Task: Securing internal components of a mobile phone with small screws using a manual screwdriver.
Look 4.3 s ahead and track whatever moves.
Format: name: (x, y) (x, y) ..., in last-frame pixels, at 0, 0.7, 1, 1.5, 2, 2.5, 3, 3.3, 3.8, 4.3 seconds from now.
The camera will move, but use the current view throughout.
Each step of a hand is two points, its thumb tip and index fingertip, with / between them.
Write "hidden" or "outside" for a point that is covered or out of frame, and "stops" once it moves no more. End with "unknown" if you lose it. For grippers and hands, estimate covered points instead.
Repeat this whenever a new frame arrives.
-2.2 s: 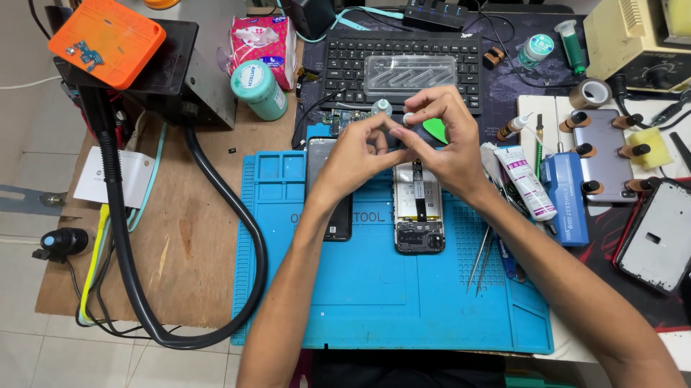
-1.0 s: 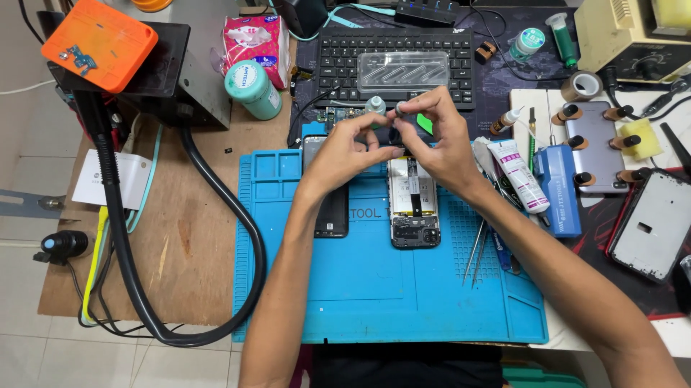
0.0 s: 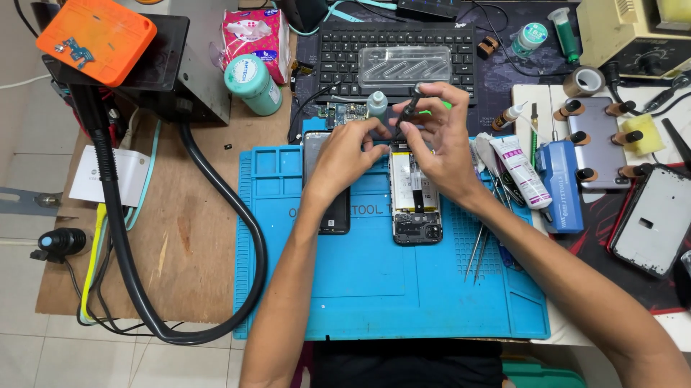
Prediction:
black precision screwdriver: (408, 112) (401, 115) (368, 133) (384, 131) (452, 112) (447, 116) (432, 121) (433, 115) (432, 118) (437, 112)
left hand: (384, 150)/(389, 137) (370, 148)/(373, 153) (339, 169)/(339, 174) (318, 174)/(314, 181) (392, 151)/(390, 151) (418, 150)/(414, 139) (412, 148)/(407, 141) (408, 137)/(409, 136) (405, 136)/(408, 134) (408, 140)/(412, 139)
right hand: (405, 126)/(425, 86) (392, 128)/(398, 100) (359, 145)/(360, 119) (375, 140)/(379, 115) (441, 120)/(449, 96) (438, 127)/(442, 105) (426, 130)/(443, 98) (421, 130)/(445, 83) (420, 126)/(446, 96) (427, 125)/(450, 89)

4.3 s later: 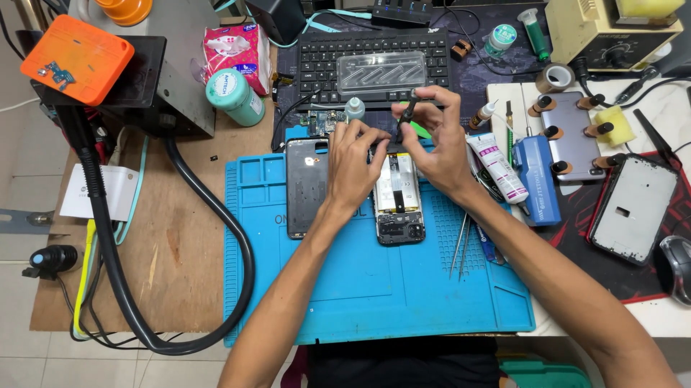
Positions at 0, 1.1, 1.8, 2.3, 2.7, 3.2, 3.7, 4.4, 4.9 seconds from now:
black precision screwdriver: (407, 113) (406, 117) (398, 125) (408, 115) (408, 117) (410, 114) (407, 114) (410, 106) (374, 119)
left hand: (385, 142)/(389, 140) (391, 143)/(395, 130) (388, 152)/(396, 99) (380, 151)/(396, 112) (375, 143)/(385, 134) (388, 149)/(394, 139) (388, 149)/(394, 139) (390, 144)/(388, 144) (354, 156)/(349, 154)
right hand: (399, 126)/(417, 91) (398, 129)/(415, 99) (403, 131)/(406, 115) (408, 120)/(420, 95) (405, 124)/(417, 99) (405, 124)/(423, 93) (403, 126)/(422, 92) (403, 117)/(400, 93) (368, 128)/(366, 110)

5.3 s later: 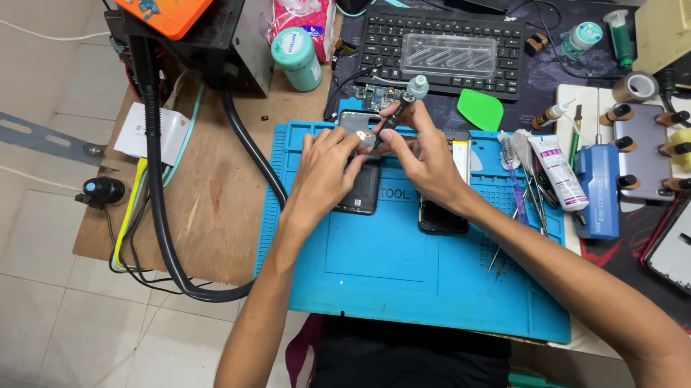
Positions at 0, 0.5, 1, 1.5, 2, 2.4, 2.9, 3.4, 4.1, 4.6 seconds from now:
black precision screwdriver: (391, 120) (388, 120) (472, 102) (527, 105) (524, 105) (522, 106) (537, 110) (493, 149) (463, 164) (475, 160)
small black phone speaker module: (450, 136) (450, 136) (450, 136) (450, 136) (450, 136) (450, 136) (457, 125) (429, 132) (439, 138) (439, 139)
left hand: (364, 158)/(362, 160) (348, 160)/(353, 160) (402, 158)/(408, 154) (427, 137)/(434, 132) (427, 135)/(438, 139) (429, 134)/(444, 130) (447, 108)/(463, 97) (446, 106)/(449, 85) (451, 138)/(468, 117) (441, 120)/(447, 109)
right hand: (386, 130)/(383, 110) (385, 130)/(381, 110) (468, 109)/(469, 87) (514, 107)/(524, 90) (510, 108)/(521, 92) (506, 111)/(520, 93) (526, 118)/(522, 100) (477, 139)/(471, 128) (448, 153)/(447, 126) (457, 145)/(457, 142)

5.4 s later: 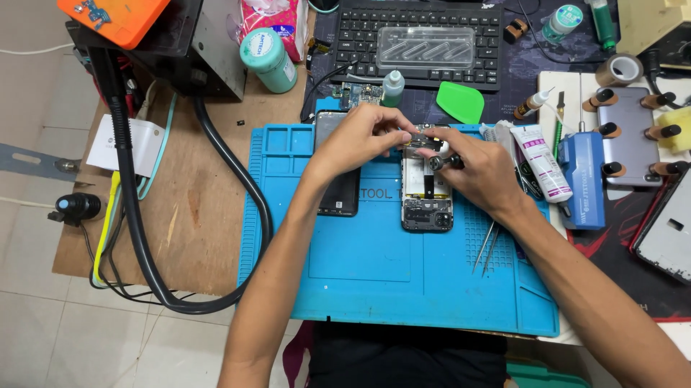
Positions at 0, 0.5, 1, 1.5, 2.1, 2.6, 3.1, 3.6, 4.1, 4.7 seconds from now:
black precision screwdriver: (448, 162) (440, 177) (439, 176) (441, 173) (437, 174) (401, 183) (395, 183) (390, 181) (405, 183) (423, 189)
small black phone speaker module: (423, 142) (407, 155) (408, 154) (414, 150) (407, 150) (376, 166) (371, 166) (367, 164) (379, 164) (394, 169)
left hand: (408, 137)/(415, 135) (341, 163)/(340, 162) (330, 168)/(336, 167) (388, 144)/(383, 150) (350, 149)/(352, 150) (326, 175)/(327, 174) (313, 172)/(318, 165) (320, 169)/(321, 172) (336, 162)/(334, 169) (365, 165)/(360, 166)
right hand: (426, 151)/(425, 131) (416, 165)/(413, 146) (415, 164)/(413, 144) (422, 159)/(421, 140) (417, 160)/(417, 142) (384, 177)/(380, 160) (379, 176)/(375, 159) (376, 171)/(372, 155) (389, 174)/(386, 158) (405, 178)/(404, 161)

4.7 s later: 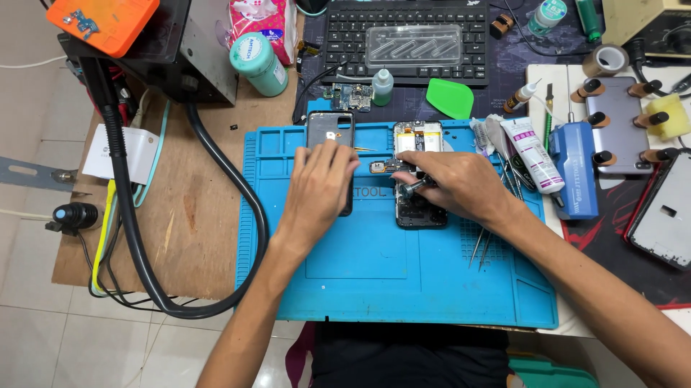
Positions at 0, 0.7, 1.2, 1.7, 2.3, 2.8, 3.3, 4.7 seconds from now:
black precision screwdriver: (418, 184) (386, 180) (378, 178) (382, 180) (411, 179) (396, 178) (370, 176) (412, 174)
small black phone speaker module: (390, 166) (362, 163) (354, 163) (360, 163) (385, 158) (371, 163) (344, 163) (390, 157)
left hand: (359, 162)/(355, 164) (321, 174)/(325, 173) (324, 168)/(323, 169) (340, 164)/(336, 165) (353, 162)/(355, 159) (315, 170)/(327, 161) (326, 177)/(328, 177) (326, 168)/(330, 167)
right hand: (400, 174)/(399, 157) (373, 173)/(368, 155) (369, 172)/(363, 154) (371, 173)/(366, 156) (403, 173)/(396, 150) (383, 171)/(379, 153) (358, 171)/(353, 153) (404, 169)/(398, 149)

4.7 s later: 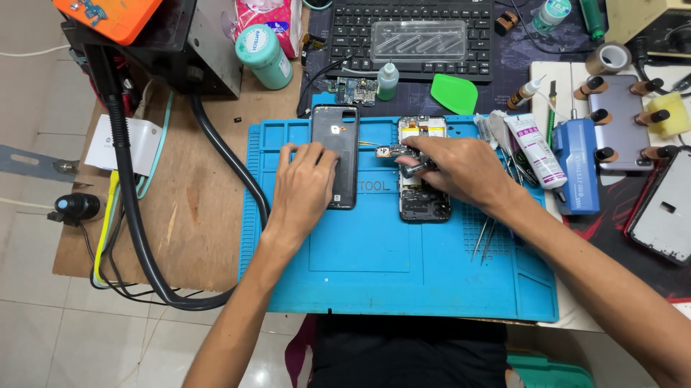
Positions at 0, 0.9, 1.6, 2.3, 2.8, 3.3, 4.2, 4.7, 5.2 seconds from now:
black precision screwdriver: (418, 168) (389, 172) (415, 173) (433, 169) (433, 171) (443, 163) (516, 147) (490, 162) (522, 140)
black phone back cover: (338, 154) (338, 154) (338, 154) (338, 154) (338, 154) (350, 157) (504, 93) (459, 46) (473, 47)
small black phone speaker module: (395, 151) (366, 157) (392, 156) (408, 151) (410, 152) (418, 144) (488, 107) (451, 131) (475, 114)
left hand: (332, 161)/(336, 160) (326, 167)/(329, 169) (326, 174)/(330, 172) (372, 156)/(372, 157) (369, 144)/(373, 144) (344, 159)/(317, 112) (449, 107)/(457, 83) (412, 92)/(407, 69) (420, 107)/(414, 80)
right hand: (409, 163)/(404, 143) (383, 170)/(372, 149) (407, 171)/(400, 148) (422, 167)/(417, 142) (420, 167)/(416, 145) (430, 157)/(427, 136) (492, 119)/(504, 102) (462, 135)/(463, 130) (490, 118)/(492, 113)

